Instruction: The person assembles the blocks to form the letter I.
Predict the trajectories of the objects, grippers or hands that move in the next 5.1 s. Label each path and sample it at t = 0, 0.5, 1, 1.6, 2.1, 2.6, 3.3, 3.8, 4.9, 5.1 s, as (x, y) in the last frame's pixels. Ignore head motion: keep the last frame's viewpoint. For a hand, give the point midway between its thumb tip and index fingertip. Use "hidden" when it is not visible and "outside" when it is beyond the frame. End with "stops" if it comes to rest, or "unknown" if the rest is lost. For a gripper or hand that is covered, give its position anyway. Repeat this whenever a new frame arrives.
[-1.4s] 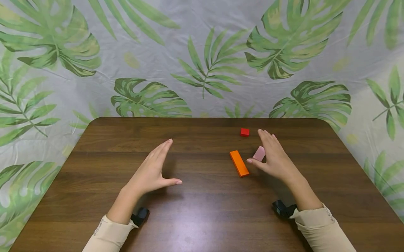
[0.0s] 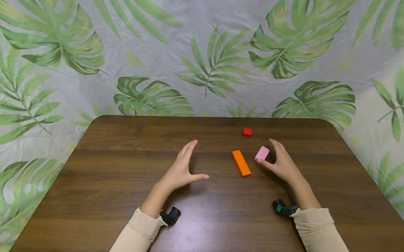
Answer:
long orange block: (241, 163) (241, 163) (241, 163) (241, 163) (241, 163) (242, 162) (242, 164) (239, 162) (221, 163) (219, 164)
left hand: (206, 157) (219, 160) (228, 163) (237, 162) (241, 162) (242, 162) (242, 162) (239, 162) (222, 162) (220, 162)

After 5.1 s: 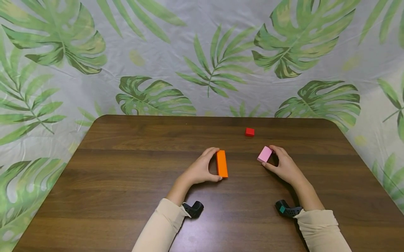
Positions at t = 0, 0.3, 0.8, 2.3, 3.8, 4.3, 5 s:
pink block: (264, 155) (264, 155) (264, 155) (264, 154) (245, 159) (238, 164) (230, 171)

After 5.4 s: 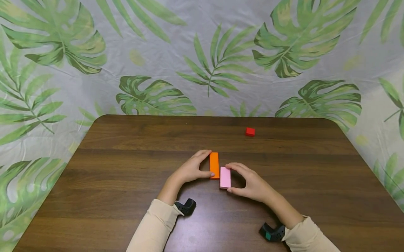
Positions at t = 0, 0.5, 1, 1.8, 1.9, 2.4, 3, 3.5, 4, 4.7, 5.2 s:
pink block: (225, 178) (222, 183) (219, 189) stops
right hand: (229, 177) (225, 183) (223, 189) (221, 191) (221, 191) (220, 191) (219, 190) (219, 190) (219, 190) (220, 186) (221, 184)

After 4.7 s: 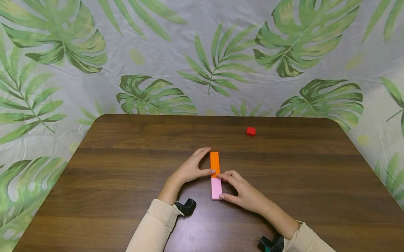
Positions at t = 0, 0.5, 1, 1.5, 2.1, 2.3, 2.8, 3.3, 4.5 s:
left hand: (215, 159) (215, 160) (216, 165) (216, 172) unknown

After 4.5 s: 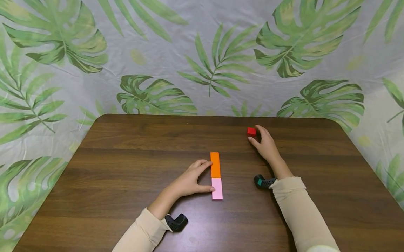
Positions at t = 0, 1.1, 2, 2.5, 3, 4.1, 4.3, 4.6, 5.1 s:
small red cube: (251, 132) (249, 133) (236, 136) (228, 138) (222, 140) (215, 142) (214, 142) (214, 143) hidden
right hand: (254, 131) (252, 134) (239, 136) (231, 139) (226, 140) (219, 142) stops

